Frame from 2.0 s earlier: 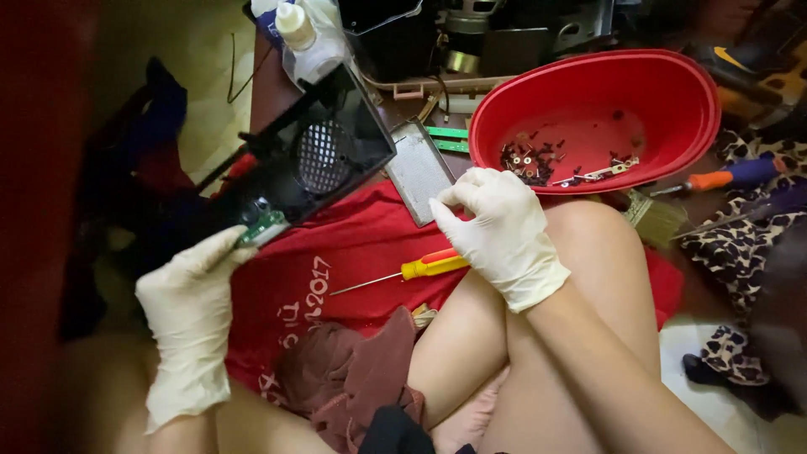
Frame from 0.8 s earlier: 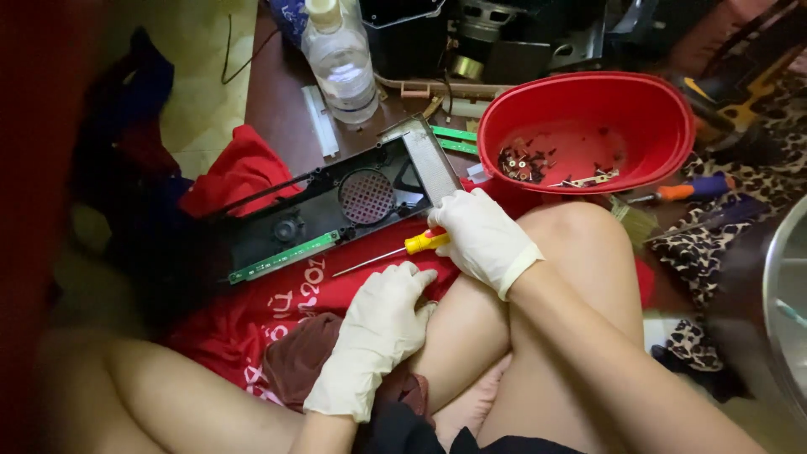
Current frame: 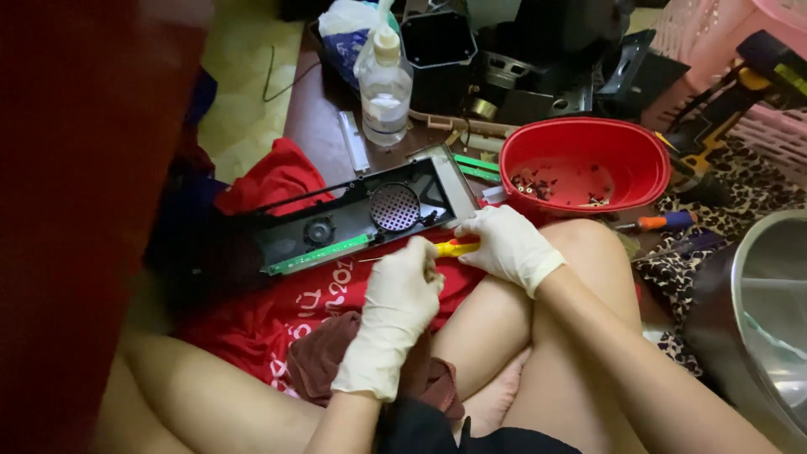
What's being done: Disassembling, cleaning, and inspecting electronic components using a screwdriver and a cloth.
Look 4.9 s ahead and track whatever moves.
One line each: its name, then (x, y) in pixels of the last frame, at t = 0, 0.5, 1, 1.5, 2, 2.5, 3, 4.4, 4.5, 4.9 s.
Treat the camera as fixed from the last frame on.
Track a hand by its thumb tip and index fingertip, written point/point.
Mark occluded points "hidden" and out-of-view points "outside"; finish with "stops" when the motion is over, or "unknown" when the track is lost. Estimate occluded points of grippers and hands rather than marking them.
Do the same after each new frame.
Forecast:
beige-handled metal tool: (467, 265) (482, 238) (603, 168) (608, 179) (590, 193) stops
brown cloth: (334, 359) (334, 359) (334, 359) (334, 359) (334, 359) (334, 359) (334, 359) (449, 372) (443, 340) (463, 289)
white plastic strip: (494, 195) (494, 195) (494, 195) (494, 195) hidden hidden hidden (393, 296) (384, 289) (352, 264)
left hand: (437, 283)/(432, 260) (468, 261)/(447, 209) (319, 279)/(308, 240) (344, 272)/(337, 225) (356, 257)/(351, 241) (361, 259)/(354, 243) (363, 260)/(355, 245) (383, 316)/(394, 324) (391, 319)/(415, 331) (345, 294)/(376, 307)
right hand: (462, 260)/(457, 236) (463, 246)/(464, 217) (620, 152)/(623, 149) (632, 164)/(641, 156) (479, 176)/(479, 177) (490, 171)/(486, 179) (487, 172)/(484, 174) (439, 370)/(444, 342) (411, 355)/(423, 299) (494, 224)/(489, 203)

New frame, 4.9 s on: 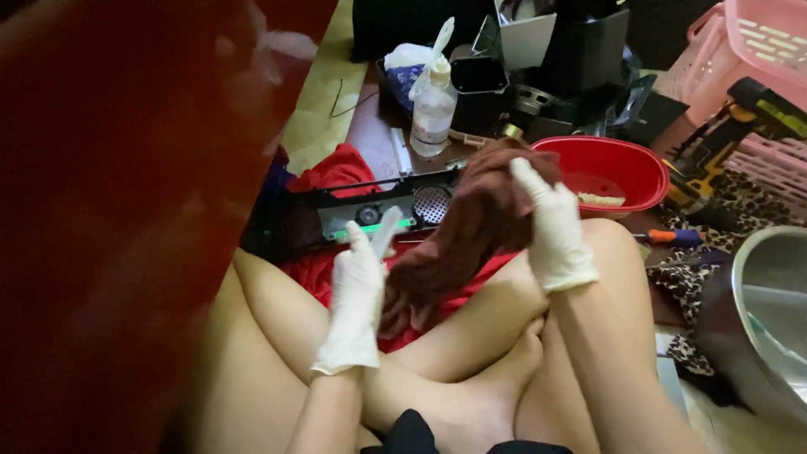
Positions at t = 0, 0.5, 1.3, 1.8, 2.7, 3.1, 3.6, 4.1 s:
brown cloth: (477, 227) (448, 232) (472, 222) (448, 232) (441, 226) (445, 222) (447, 234) (463, 228)
white plastic strip: (382, 236) (424, 231) (430, 232) (422, 233) (419, 226) (422, 222) (427, 216) (437, 219)
left hand: (384, 235)/(404, 259) (400, 228)/(429, 253) (405, 224)/(437, 259) (413, 221)/(433, 251) (439, 223)/(455, 259) (434, 233)/(445, 264) (432, 234)/(436, 260) (435, 231)/(434, 255)
right hand: (501, 171)/(498, 165) (447, 194)/(463, 183) (478, 178)/(473, 185) (436, 203)/(440, 186) (420, 225)/(428, 216) (427, 229)/(437, 215) (417, 234)/(430, 211) (437, 217)/(449, 200)

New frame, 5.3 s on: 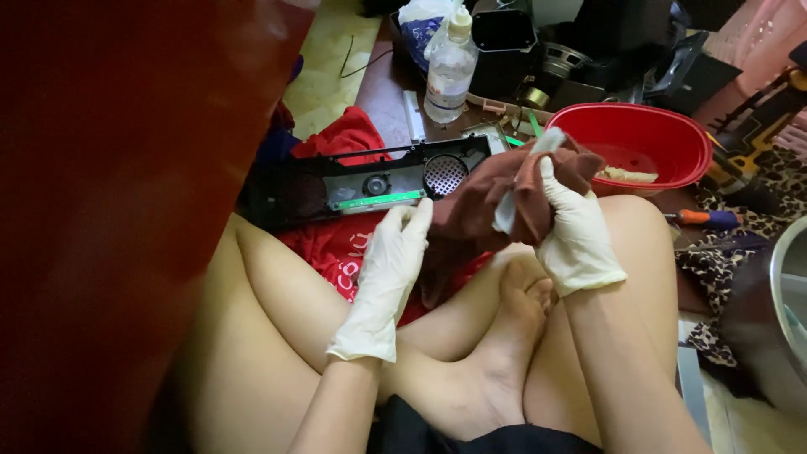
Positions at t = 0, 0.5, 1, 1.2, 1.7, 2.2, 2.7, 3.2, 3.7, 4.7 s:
brown cloth: (498, 204) (471, 224) (472, 240) (469, 231) (473, 218) (463, 232) (475, 230) (485, 237) (492, 271) (480, 297)
white plastic strip: (525, 183) (456, 256) (424, 248) (406, 223) (415, 227) (420, 231) (445, 240) (478, 279) (440, 247) (417, 246)
left hand: (429, 201)/(427, 221) (429, 201)/(434, 222) (403, 204)/(401, 212) (365, 187)/(367, 199) (363, 189)/(377, 205) (381, 188)/(388, 199) (425, 196)/(425, 200) (443, 209)/(446, 213) (428, 197)/(431, 209) (396, 192)/(407, 196)
right hand: (532, 161)/(538, 159) (435, 215)/(447, 206) (447, 242)/(454, 225) (461, 224)/(463, 204) (477, 208)/(466, 195) (445, 222)/(448, 207) (457, 201)/(463, 202) (454, 237)/(465, 216) (464, 290)/(464, 254) (443, 273)/(447, 258)

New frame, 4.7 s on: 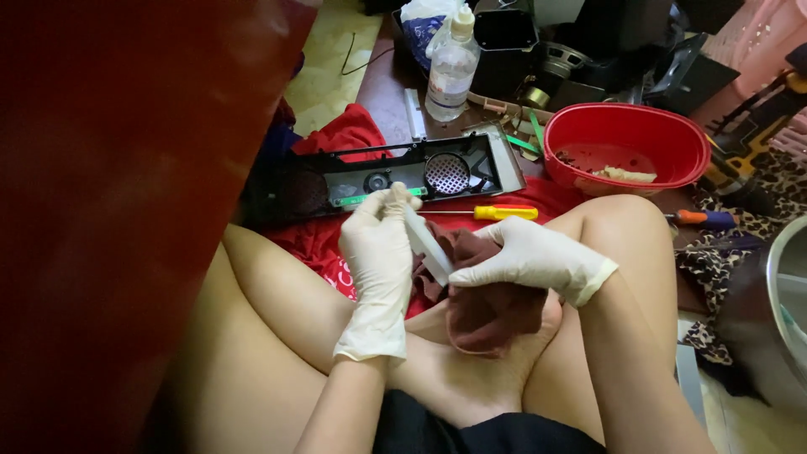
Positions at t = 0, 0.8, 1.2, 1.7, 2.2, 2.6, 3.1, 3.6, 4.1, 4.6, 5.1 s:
brown cloth: (488, 296) (488, 279) (491, 265) (494, 287) (498, 304) (482, 284) (483, 290) (487, 299) (481, 286) (484, 268) (484, 283)
white plastic strip: (426, 245) (440, 231) (441, 238) (439, 241) (433, 239) (432, 234) (431, 236) (428, 236) (428, 224) (432, 239) (452, 242)
left hand: (407, 191)/(417, 195) (435, 193)/(422, 192) (431, 200)/(421, 201) (430, 202)/(419, 203) (419, 195)/(408, 194) (428, 200)/(420, 197) (424, 199)/(419, 195) (422, 197)/(414, 195) (427, 196)/(419, 193) (429, 200)/(419, 197) (452, 192)/(446, 191)
right hand: (452, 272)/(456, 258) (450, 268)/(458, 251) (452, 257)/(468, 241) (457, 272)/(470, 255) (450, 291)/(461, 270) (442, 273)/(456, 255) (446, 272)/(457, 255) (445, 282)/(454, 265) (438, 277)/(447, 262) (440, 259)/(448, 247) (435, 267)/(448, 253)

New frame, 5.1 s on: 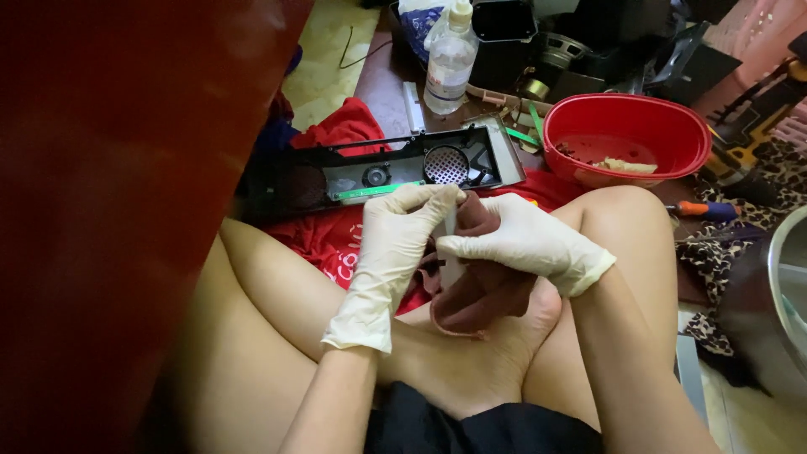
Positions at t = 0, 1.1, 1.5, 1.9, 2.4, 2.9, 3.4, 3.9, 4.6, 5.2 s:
brown cloth: (482, 276) (505, 223) (473, 210) (491, 242) (497, 239) (456, 266) stops
white plastic strip: (449, 235) (406, 208) (420, 217) (438, 229) (461, 244) (429, 243) (424, 243) (436, 251) (445, 246) (449, 245)
left hand: (449, 184)/(443, 183) (419, 226)/(420, 231) (445, 215)/(451, 227) (475, 221)/(468, 242) (439, 203)/(443, 255) (399, 195)/(410, 243) (393, 226)/(378, 197) (407, 205)/(411, 215) (400, 200)/(418, 243) (416, 206)/(433, 251)
right hand: (432, 260)/(445, 246) (499, 153)/(516, 165) (452, 180)/(467, 169) (471, 180)/(482, 205) (495, 192)/(505, 180) (433, 237)/(422, 217) (437, 241)/(413, 225) (450, 242)/(424, 235) (490, 242)/(468, 239) (472, 235)/(455, 243)

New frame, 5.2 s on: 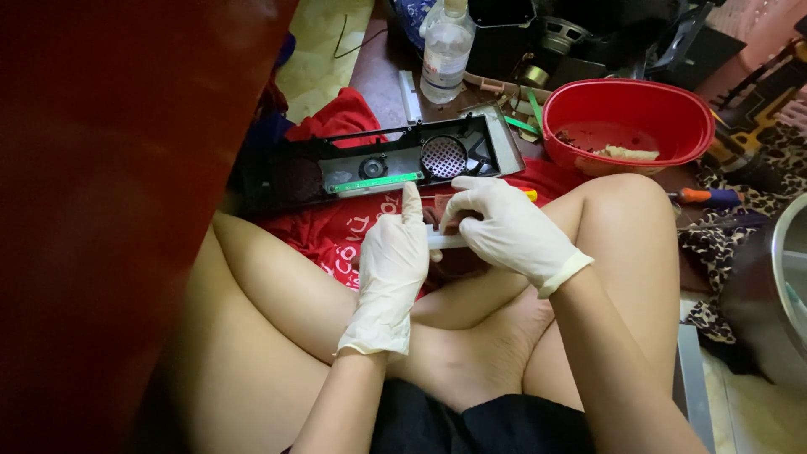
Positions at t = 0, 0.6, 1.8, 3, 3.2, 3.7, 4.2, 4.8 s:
brown cloth: (454, 259) (454, 259) (454, 259) (481, 199) (467, 251) (420, 245) (522, 227) (450, 218)
white plastic strip: (445, 237) (446, 234) (453, 247) (440, 203) (460, 221) (498, 231) (410, 193) (418, 219)
left hand: (411, 197)/(430, 243) (419, 197)/(430, 241) (419, 184)/(413, 216) (428, 200)/(442, 221) (443, 190)/(465, 236) (501, 208)/(497, 231) (409, 187)/(435, 207) (402, 178)/(421, 197)
right hand: (469, 227)/(451, 234) (464, 225)/(427, 223) (438, 240)/(430, 234) (487, 137)/(483, 104) (446, 180)/(443, 171) (491, 157)/(493, 198) (601, 117)/(565, 147) (435, 171)/(448, 154)

